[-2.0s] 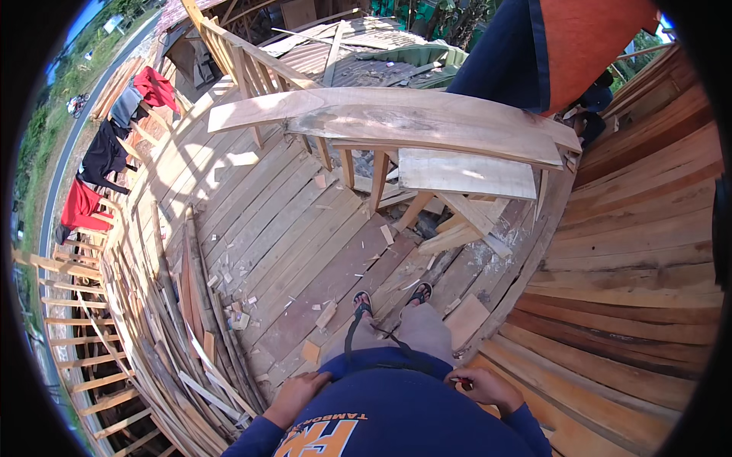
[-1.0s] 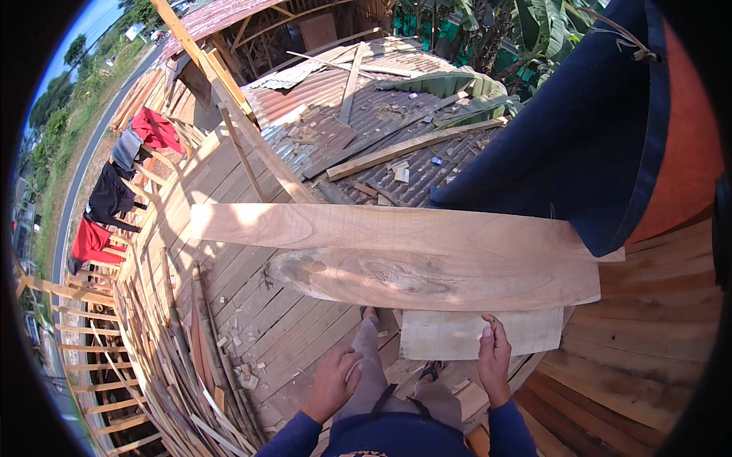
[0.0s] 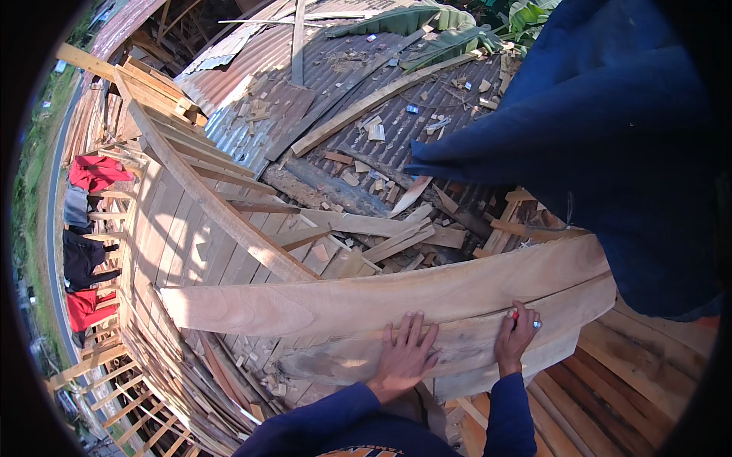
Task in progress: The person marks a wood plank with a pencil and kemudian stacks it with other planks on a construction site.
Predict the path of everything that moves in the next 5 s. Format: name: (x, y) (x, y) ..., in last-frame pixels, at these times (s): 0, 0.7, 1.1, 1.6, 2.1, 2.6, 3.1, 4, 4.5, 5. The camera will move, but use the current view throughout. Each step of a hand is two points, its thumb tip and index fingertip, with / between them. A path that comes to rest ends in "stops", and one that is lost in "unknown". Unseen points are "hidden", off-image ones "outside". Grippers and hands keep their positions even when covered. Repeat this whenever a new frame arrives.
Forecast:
red pencil: (515, 314) (526, 316) (534, 315) (532, 381) (554, 371) (568, 336) (568, 328) (566, 340) (522, 381) (493, 401)
left hand: (438, 354)/(434, 324) (430, 358)/(426, 328) (420, 345)/(416, 311) (499, 375)/(516, 354) (522, 359)/(539, 340) (518, 360)/(534, 338) (517, 362)/(532, 338) (517, 360)/(532, 337) (515, 354)/(530, 331) (517, 341)/(533, 321)
right hand: (511, 317)/(514, 303) (525, 312)/(527, 301) (533, 312)/(535, 299) (530, 388)/(533, 378) (549, 373)/(557, 365) (569, 334)/(572, 329) (568, 326)/(572, 322) (567, 336)/(573, 329) (510, 390)/(517, 385) (493, 406)/(495, 395)

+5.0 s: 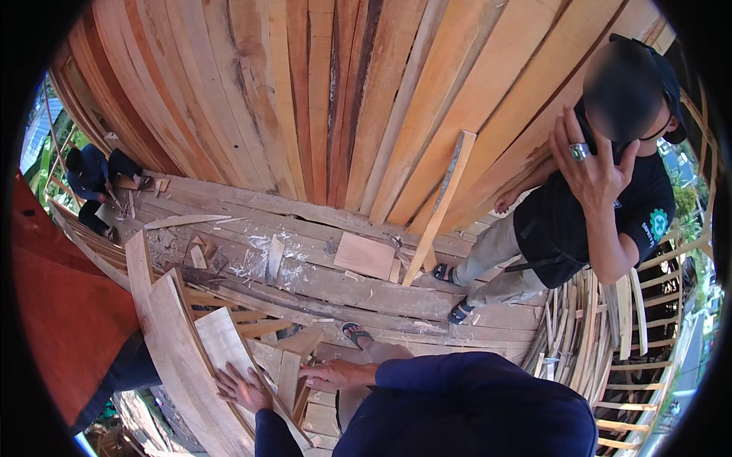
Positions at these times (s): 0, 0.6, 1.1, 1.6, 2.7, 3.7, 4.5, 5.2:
red pencil: (309, 379) (334, 398) (346, 411) (355, 411) (403, 382) hidden (237, 329) (215, 316)
right hand: (312, 381)/(305, 376) (340, 406)/(331, 400) (336, 420)/(329, 421) (346, 422)/(344, 425) (398, 387)/(388, 385) (334, 398)/(332, 394) (228, 331)/(224, 326) (209, 318)/(207, 313)

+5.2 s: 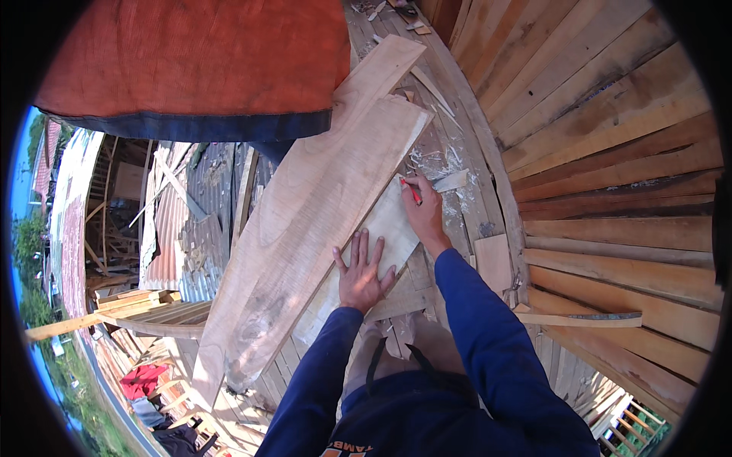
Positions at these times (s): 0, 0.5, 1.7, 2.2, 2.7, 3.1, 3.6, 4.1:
red pencil: (413, 192) (415, 196) (464, 326) (453, 326) (444, 326) (305, 356) (468, 317) hidden
left hand: (394, 269)/(379, 238) (392, 270)/(378, 238) (401, 264)/(386, 236) (397, 265)/(386, 238) (307, 273)/(292, 256) (298, 267)/(274, 256) stops
right hand: (407, 186)/(408, 180) (409, 186)/(404, 180) (450, 329)/(448, 335) (508, 405)/(508, 409) (430, 333)/(424, 324) (300, 374)/(290, 362) (461, 344)/(444, 316) (495, 346)/(495, 337)

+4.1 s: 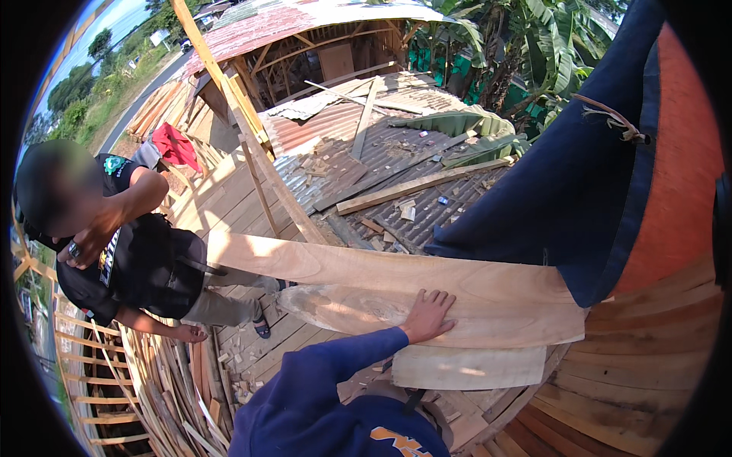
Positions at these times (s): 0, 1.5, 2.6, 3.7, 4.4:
red pencil: hidden (525, 307) (517, 383) (566, 366) (583, 332)
left hand: (454, 322)/(452, 297) (429, 344)/(466, 309) (304, 317)/(304, 313) (302, 294)/(309, 291) (288, 299)/(297, 297)
right hand: outside (514, 352)/(518, 302) (495, 389)/(524, 363) (554, 362)/(567, 354) (570, 328)/(577, 324)

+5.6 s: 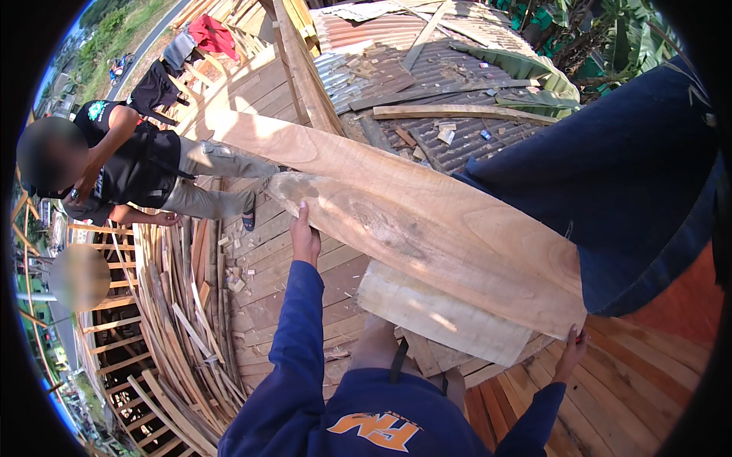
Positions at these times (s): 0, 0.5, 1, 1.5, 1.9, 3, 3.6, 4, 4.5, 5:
left hand: (302, 203)/(309, 199) (302, 203)/(309, 199) (302, 200)/(308, 196) (303, 201)/(305, 196) (307, 204)/(306, 197) (321, 196)/(312, 187) (271, 109)/(283, 121) (302, 164)/(307, 161) (368, 349)/(376, 329) (389, 365)/(396, 347)
right hand: (576, 326)/(577, 324) (574, 326)/(577, 323) (575, 324)/(579, 321) (576, 322)/(581, 320) (575, 321)/(580, 319) (554, 330)/(554, 321) (638, 276)/(630, 271) (630, 291)/(622, 284) (504, 382)/(503, 367) (455, 392)/(449, 380)

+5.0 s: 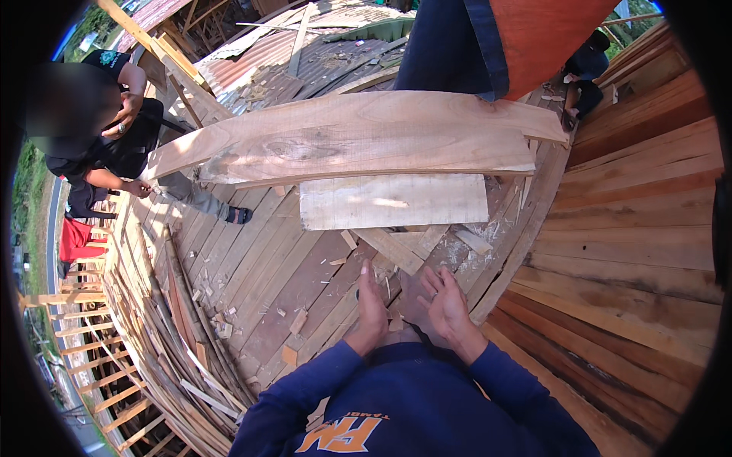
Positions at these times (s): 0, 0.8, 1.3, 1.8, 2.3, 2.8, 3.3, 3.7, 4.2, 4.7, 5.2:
red pencil: hidden hidden (478, 245) (459, 247) (441, 249) (424, 251) hidden hidden hidden (416, 221) (421, 222)
right hand: (447, 268)/(437, 266) (564, 96)/(556, 101) (481, 217)/(475, 219) (453, 235)/(455, 227) (462, 227)/(466, 222) (415, 245)/(415, 239) (470, 245)/(455, 241) (571, 119)/(557, 129) (519, 163)/(520, 153) (417, 237)/(416, 223) (417, 238)/(419, 212)

